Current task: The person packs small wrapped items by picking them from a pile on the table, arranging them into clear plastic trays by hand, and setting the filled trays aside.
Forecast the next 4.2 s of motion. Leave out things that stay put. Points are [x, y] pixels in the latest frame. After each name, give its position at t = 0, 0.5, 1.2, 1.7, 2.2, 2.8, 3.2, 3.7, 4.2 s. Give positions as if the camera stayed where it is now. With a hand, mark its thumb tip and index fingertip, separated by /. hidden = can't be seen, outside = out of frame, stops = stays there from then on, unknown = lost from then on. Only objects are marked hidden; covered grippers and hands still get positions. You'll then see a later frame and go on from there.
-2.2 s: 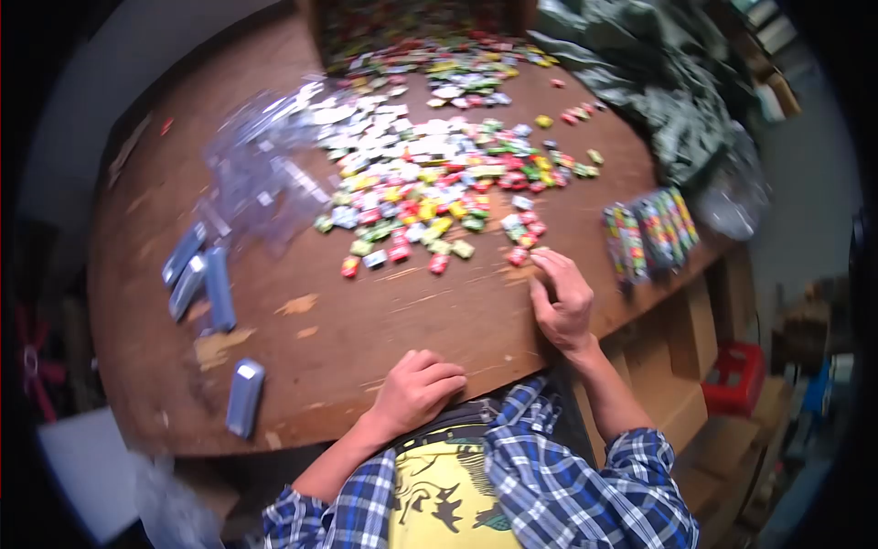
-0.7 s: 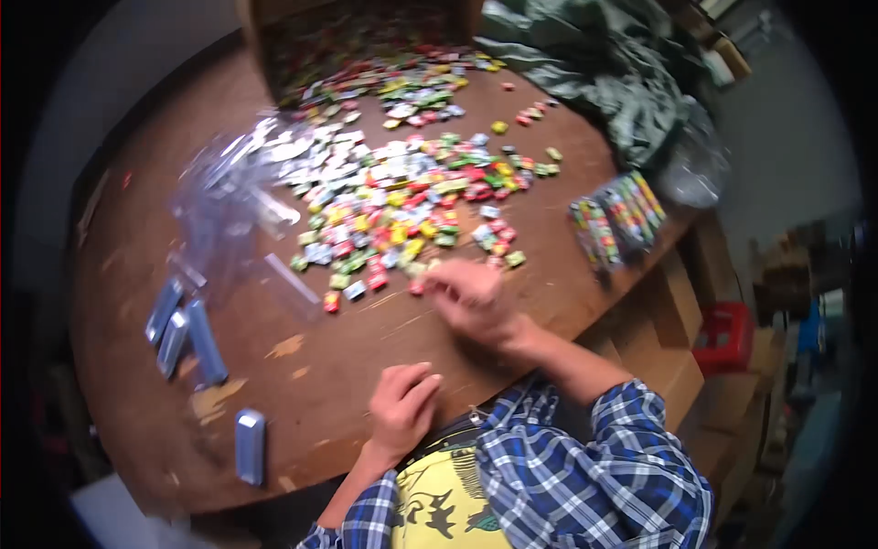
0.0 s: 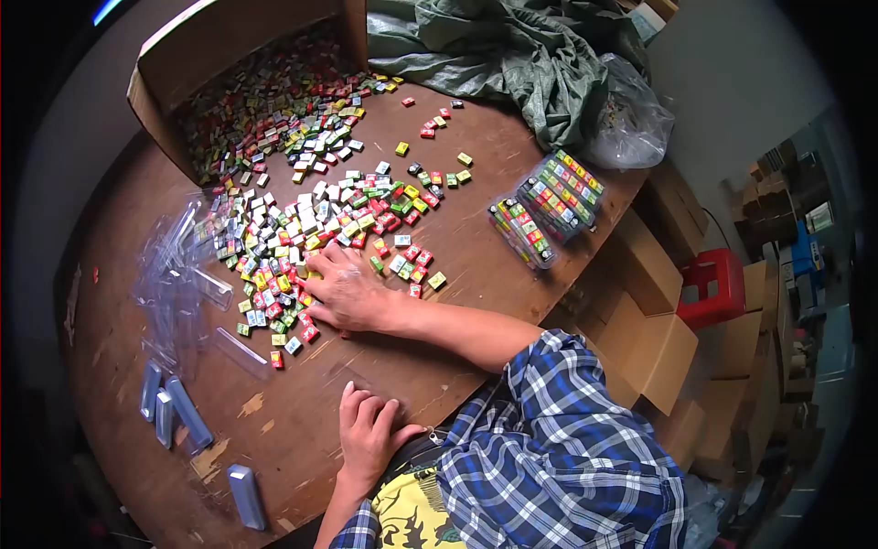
clear plastic tray: [354, 384] [386, 376] stops
yellow wrapped item: hidden [373, 292] [371, 307] [362, 370] [362, 370] [362, 370] [377, 381] [386, 383] [386, 383]
yellow wrapped item: hidden [353, 272] [353, 272] [353, 272] [347, 276] [361, 356] [365, 367] stops
pale yellow wrapped item: hidden [361, 308] [361, 308] [361, 308] [361, 308] [361, 308] [361, 308] [357, 307] [369, 361]
right hand: [315, 303]/[313, 289] [371, 287]/[367, 275] [382, 313]/[377, 303] [371, 336]/[367, 330] [355, 284]/[352, 274] [375, 357]/[368, 348] [380, 366]/[373, 357] [366, 313]/[365, 306] [387, 362]/[379, 358]

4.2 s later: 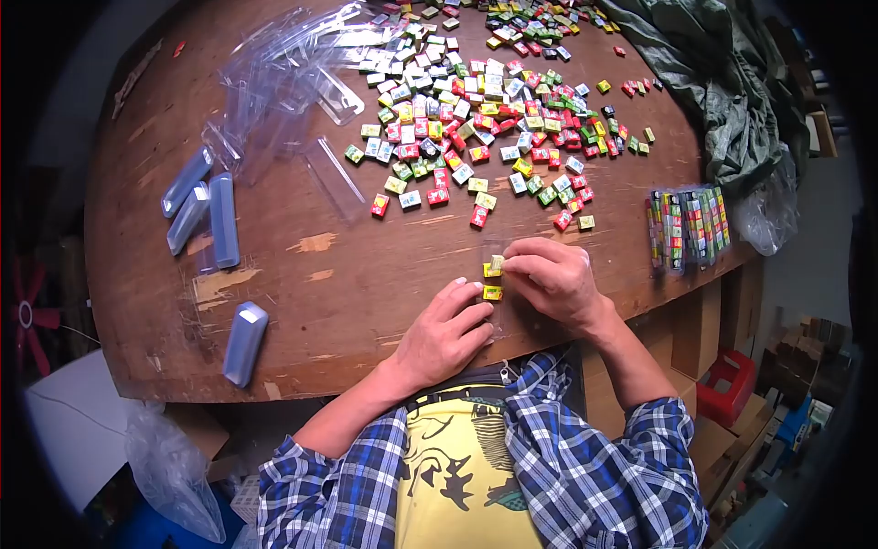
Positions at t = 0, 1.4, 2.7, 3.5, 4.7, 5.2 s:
pale yellow wrapped item: [497, 262] [492, 280] stops
white and blue wrapped item: [517, 183] [522, 188] [493, 251] stops
black wrapped item: hidden hidden hidden hidden [605, 113] [621, 139]
right hand: [510, 273]/[510, 265] [512, 191]/[517, 181] [505, 317]/[508, 305] [499, 267]/[497, 253] [609, 114]/[601, 101] [626, 144]/[626, 141]

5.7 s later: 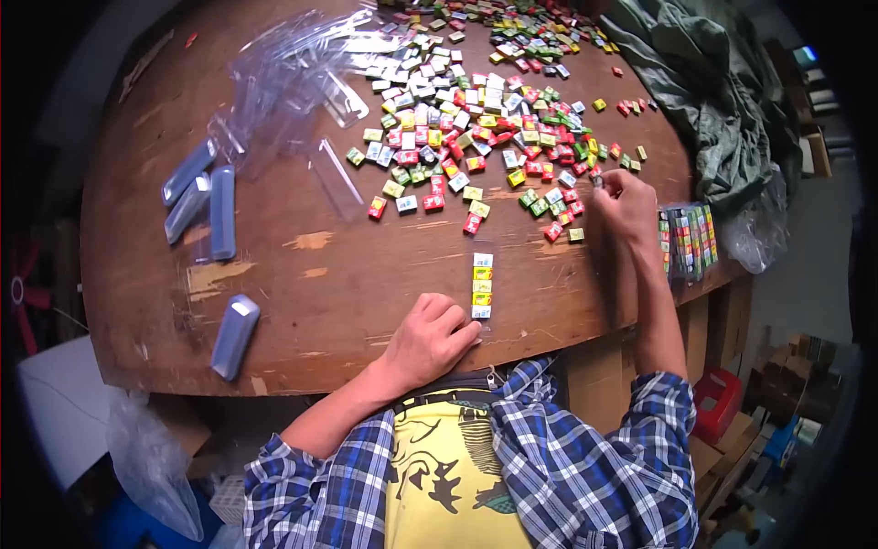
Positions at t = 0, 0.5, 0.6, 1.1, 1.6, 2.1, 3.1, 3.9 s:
clear plastic tray: [481, 285] [483, 286] [483, 287] [483, 285] [485, 285] [484, 285] [524, 281] [664, 243]
yellow wrapped item: [481, 298] [481, 298] [481, 298] [481, 298] [481, 298] [481, 298] [531, 291] [669, 250]
yellow wrapped item: [481, 273] [481, 273] [481, 273] [481, 273] [481, 273] [481, 273] [523, 274] [670, 234]
pale yellow wrapped item: [481, 285] [481, 285] [481, 285] [481, 285] [481, 285] [481, 285] [527, 282] [670, 241]
white and blue wrapped item: [483, 261] [483, 261] [483, 261] [483, 261] [483, 261] [483, 261] [518, 263] [670, 223]
black wrapped item: [597, 180] [483, 247] [482, 247] [482, 246] [482, 246] [482, 246] [512, 252] [669, 213]
black wrapped item: hidden hidden hidden [517, 278] [503, 321] [486, 324] [540, 312] hidden
right hand: [597, 190]/[600, 178] [493, 258]/[491, 241] [494, 253]/[493, 239] [511, 289]/[507, 280] [509, 320]/[508, 313] [492, 319]/[493, 314] [531, 301]/[542, 292] [658, 256]/[675, 250]

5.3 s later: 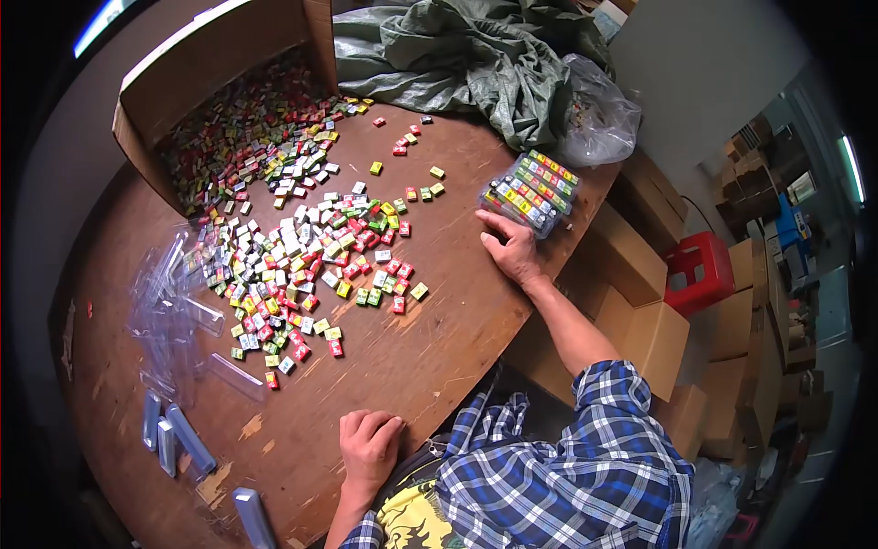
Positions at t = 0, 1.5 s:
right hand: [484, 235]/[480, 213] [567, 196]/[568, 205]

